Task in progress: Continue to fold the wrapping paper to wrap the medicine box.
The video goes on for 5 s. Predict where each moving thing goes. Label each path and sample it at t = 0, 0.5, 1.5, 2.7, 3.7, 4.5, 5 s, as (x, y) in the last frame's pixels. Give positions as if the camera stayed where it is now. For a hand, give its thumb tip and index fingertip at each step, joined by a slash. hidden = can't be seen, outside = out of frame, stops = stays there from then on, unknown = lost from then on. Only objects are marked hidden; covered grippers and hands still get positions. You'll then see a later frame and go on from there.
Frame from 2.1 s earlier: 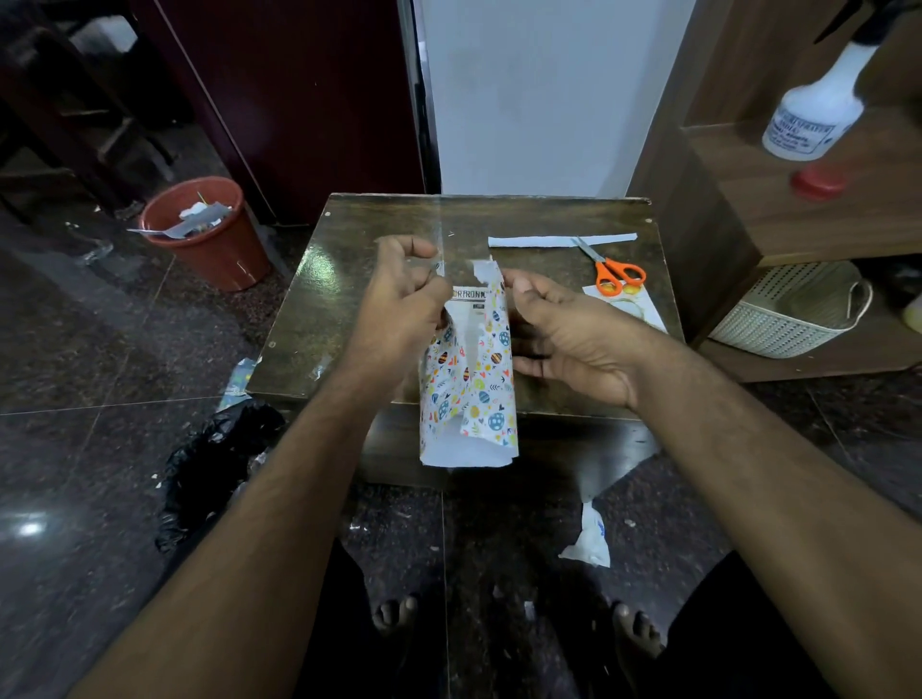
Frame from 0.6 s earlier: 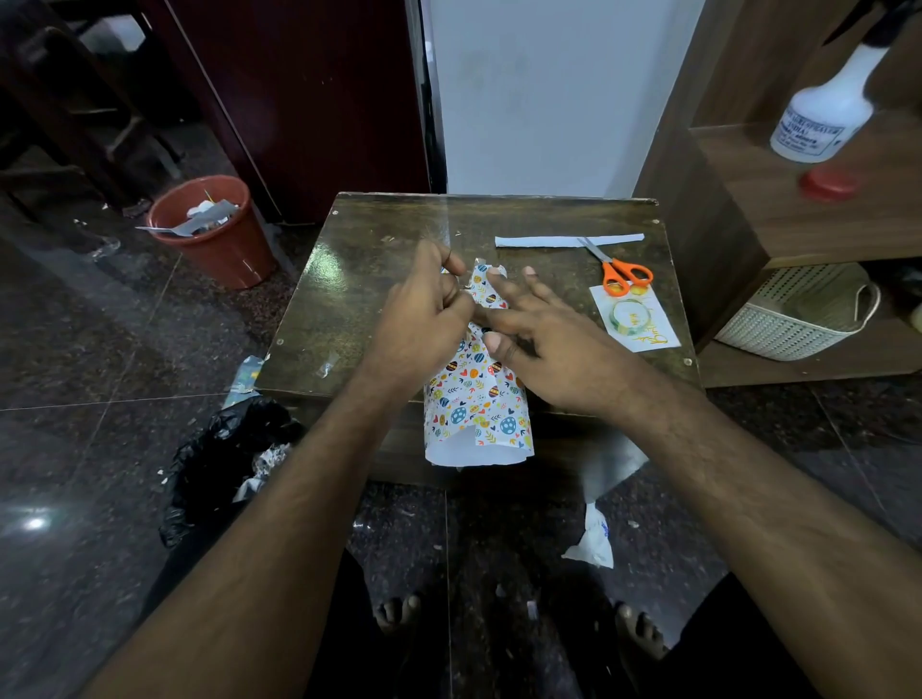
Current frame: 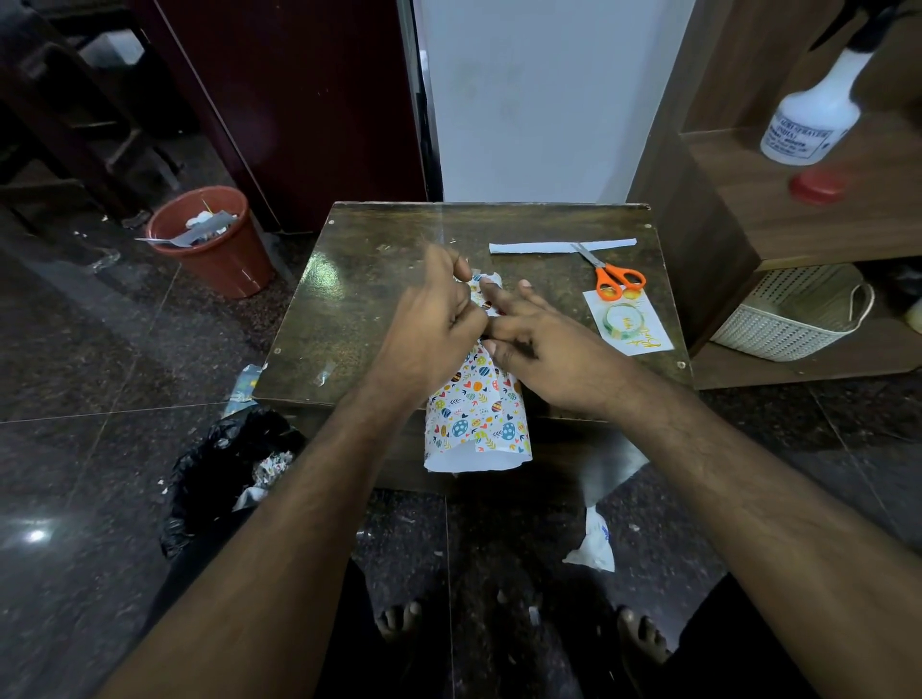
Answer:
colorful patterned wrapping paper: (474, 375) (474, 370) (479, 370) (492, 321) (466, 263) (462, 298) (468, 327)
left hand: (463, 311)/(465, 282) (456, 291)/(463, 271) (461, 329)/(450, 353) (502, 289)/(474, 300) (498, 289)/(447, 268) (451, 269)/(435, 288) (434, 292)/(422, 307)
right hand: (482, 346)/(472, 350) (487, 314)/(493, 345) (478, 338)/(496, 356) (533, 301)/(523, 288) (496, 337)/(517, 285) (493, 355)/(485, 292) (503, 371)/(485, 311)

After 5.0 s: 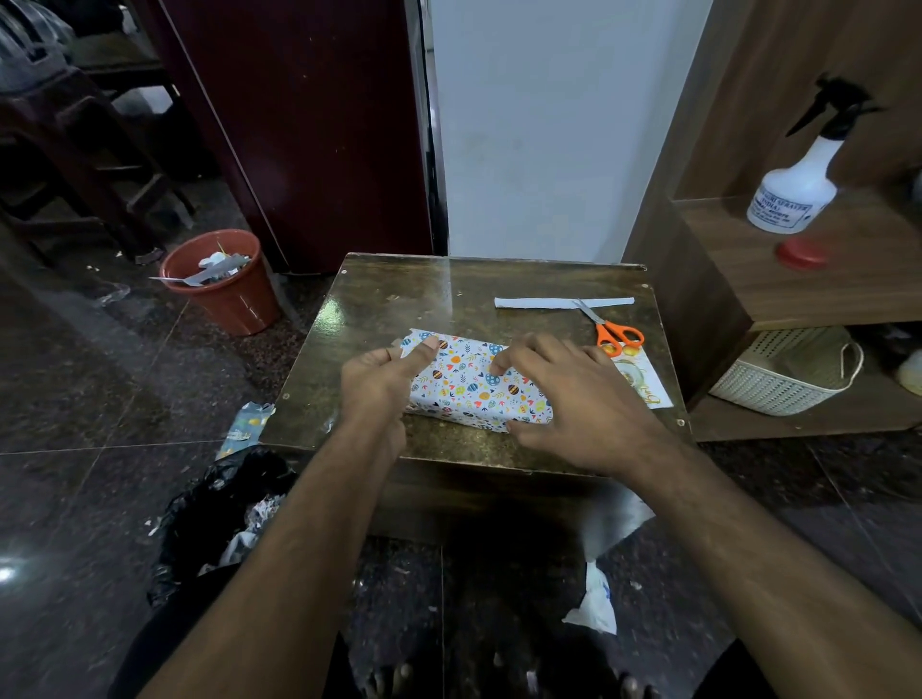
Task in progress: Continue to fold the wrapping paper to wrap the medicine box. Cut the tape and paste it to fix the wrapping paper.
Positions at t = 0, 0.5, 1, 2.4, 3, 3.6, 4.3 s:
colorful patterned wrapping paper: (475, 382) (478, 386) (489, 386) (490, 383) (505, 384) stops
small tape roll: (628, 375) (628, 375) (628, 375) (615, 367) (538, 311) (549, 314) (529, 307)
left hand: (442, 346)/(430, 359) (443, 342)/(425, 363) (468, 340)/(445, 300) (553, 358)/(537, 350) (510, 301)/(556, 323) (567, 339)/(555, 287) (555, 341)/(527, 302)
right hand: (508, 425)/(491, 367) (508, 420)/(492, 366) (508, 415)/(496, 365) (595, 378)/(611, 340) (530, 326)/(529, 308) (566, 290)/(536, 315) (552, 316)/(547, 317)

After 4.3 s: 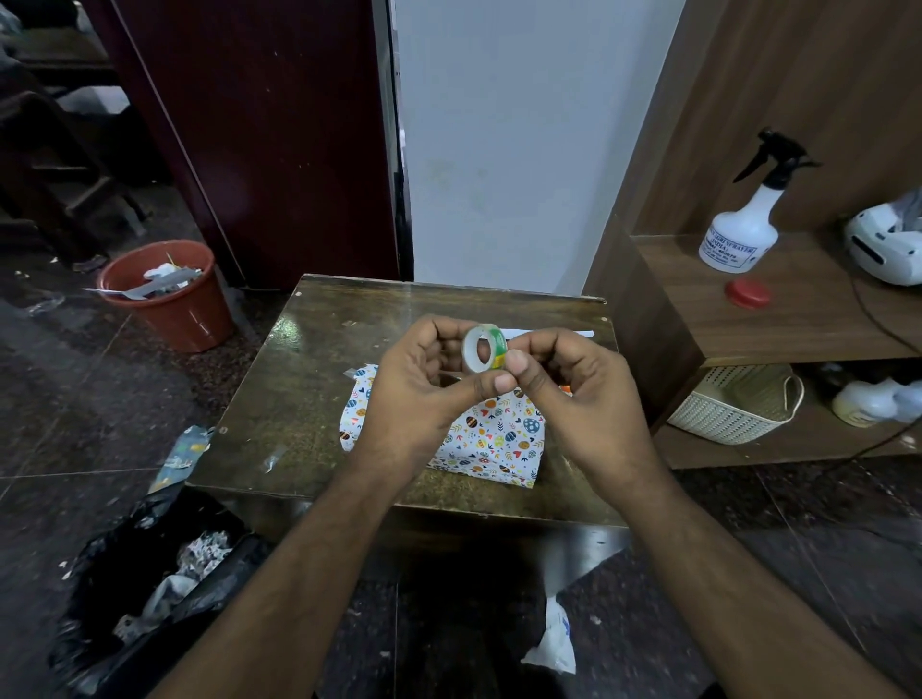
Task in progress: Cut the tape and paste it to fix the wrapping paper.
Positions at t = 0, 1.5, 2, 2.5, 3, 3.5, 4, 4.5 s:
small tape roll: (484, 347) (486, 381) (505, 394) (497, 390) (500, 386) (496, 379) stops
orange-handled scissors: (566, 388) (566, 388) (566, 388) (566, 388) (568, 374) (574, 381) (602, 372) (601, 403)
left hand: (511, 382)/(485, 339) (520, 361)/(497, 386) (517, 365)/(525, 353) (506, 340)/(515, 343) (515, 348)/(513, 331) (518, 368)/(516, 344) (500, 369)/(501, 346) (496, 380)/(507, 350)
right hand: (509, 356)/(504, 355) (526, 336)/(525, 348) (540, 331)/(535, 340) (583, 386)/(566, 372) (576, 399)/(579, 364) (563, 408)/(568, 376) (554, 405)/(556, 364) (552, 444)/(533, 398)

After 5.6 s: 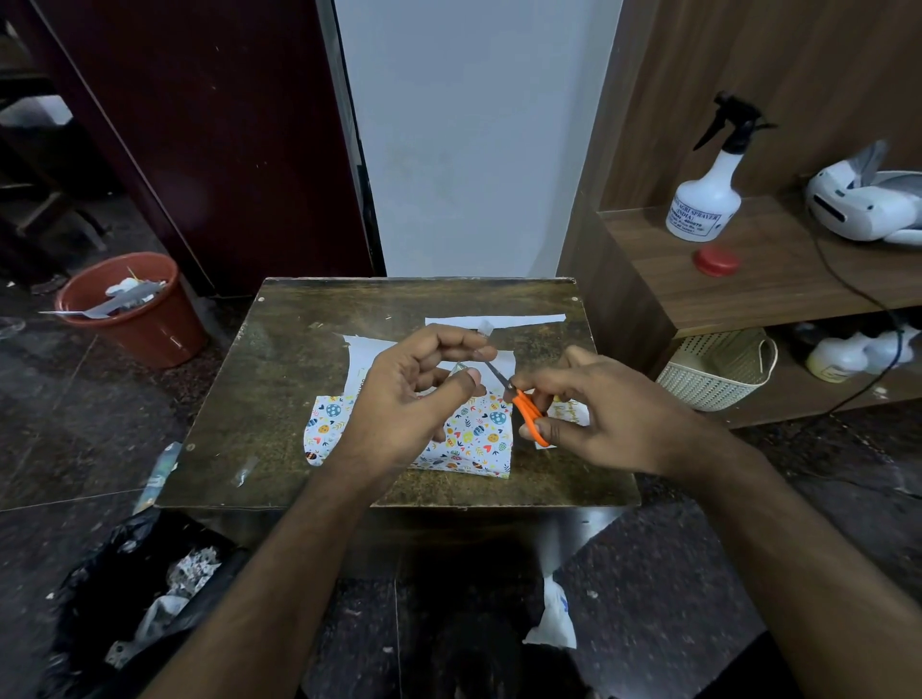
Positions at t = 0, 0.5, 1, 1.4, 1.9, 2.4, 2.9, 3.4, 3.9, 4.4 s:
small tape roll: (460, 372) (456, 370) (460, 369) (457, 372) (465, 366) (470, 355) (485, 348) (553, 339) (528, 368) (528, 368)
orange-handled scissors: (521, 402) (525, 389) (544, 381) hidden hidden hidden (547, 394) stops
piece of clear tape: (484, 330) (479, 324) (475, 320) (478, 323) (478, 316) (469, 293) (485, 284) (508, 292) (511, 313) (493, 324)
left hand: (476, 371)/(482, 343) (465, 371)/(474, 341) (469, 368)/(475, 334) (472, 371)/(478, 337) (475, 368)/(479, 332) (483, 360)/(470, 305) (507, 363)/(487, 295) (515, 342)/(514, 305) (479, 320)/(509, 330) (464, 329)/(493, 338)
right hand: (528, 428)/(502, 384) (526, 423)/(514, 376) (555, 383)/(566, 390) (505, 339)/(504, 359) (481, 345)/(477, 355) (496, 334)/(498, 353) (508, 331)/(502, 327) (539, 351)/(559, 297) (539, 287)/(514, 308) (499, 301)/(494, 314)

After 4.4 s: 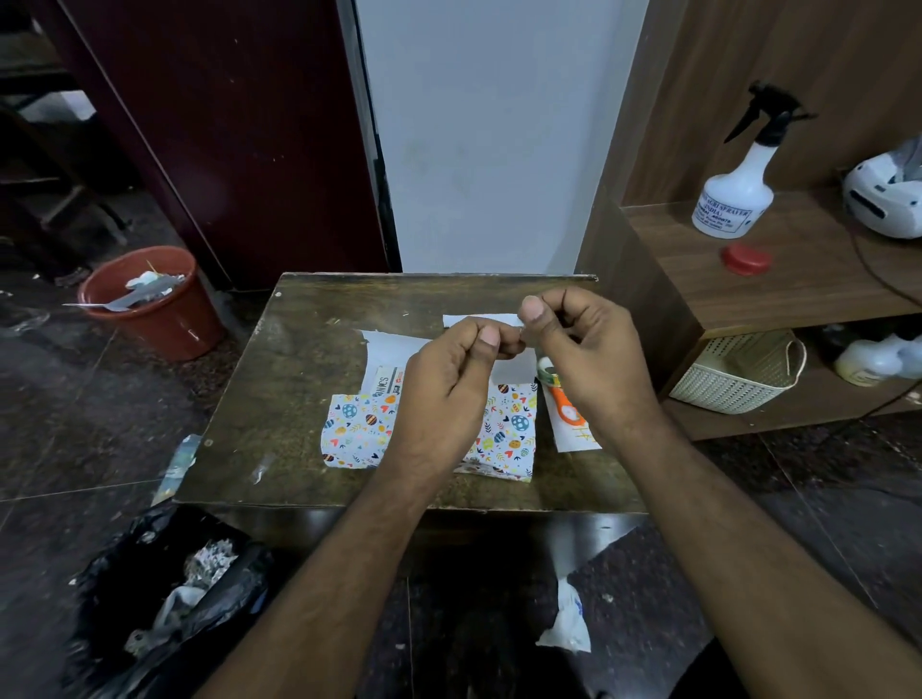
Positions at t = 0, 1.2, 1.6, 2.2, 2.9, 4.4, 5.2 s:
white medicine box: (389, 382) (455, 390) (429, 388) (433, 386) (429, 381) (397, 371) hidden
left hand: (487, 328)/(516, 337) (449, 436)/(426, 406) (411, 442)/(392, 370) (409, 408)/(387, 367) (419, 378)/(379, 364) (400, 388)/(395, 380) (393, 390)/(379, 384)
right hand: (524, 299)/(518, 313) (471, 353)/(479, 296) (474, 355)/(480, 295) (472, 348)/(465, 305) (459, 372)/(438, 335) (448, 359)/(432, 326) (436, 388)/(423, 344)

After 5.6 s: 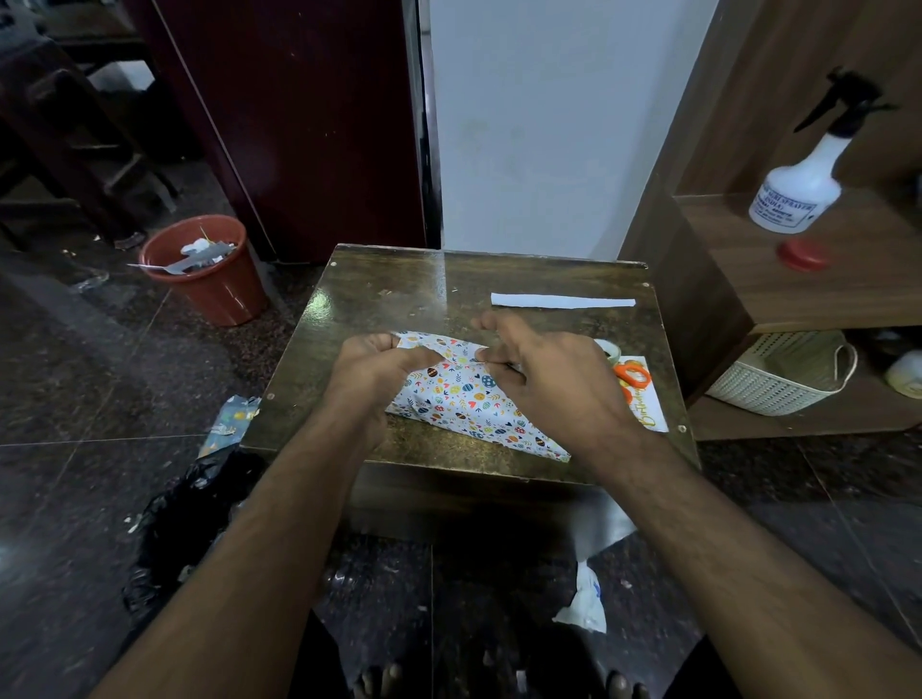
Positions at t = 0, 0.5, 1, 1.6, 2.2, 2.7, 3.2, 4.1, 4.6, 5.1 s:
left hand: (441, 364)/(426, 361) (429, 353)/(412, 354) (503, 449)/(472, 316) (514, 421)/(485, 340) (511, 386)/(487, 342) (506, 385)/(474, 359) (450, 378)/(459, 366) (438, 383)/(442, 378) (434, 379)/(442, 374) (449, 383)/(443, 377)
right hand: (487, 361)/(476, 317) (487, 361)/(477, 316) (483, 360)/(477, 308) (492, 360)/(486, 293) (492, 360)/(483, 295) (492, 382)/(484, 305) (496, 367)/(487, 301) (461, 358)/(454, 370) (456, 369)/(454, 373) (457, 372)/(454, 372)

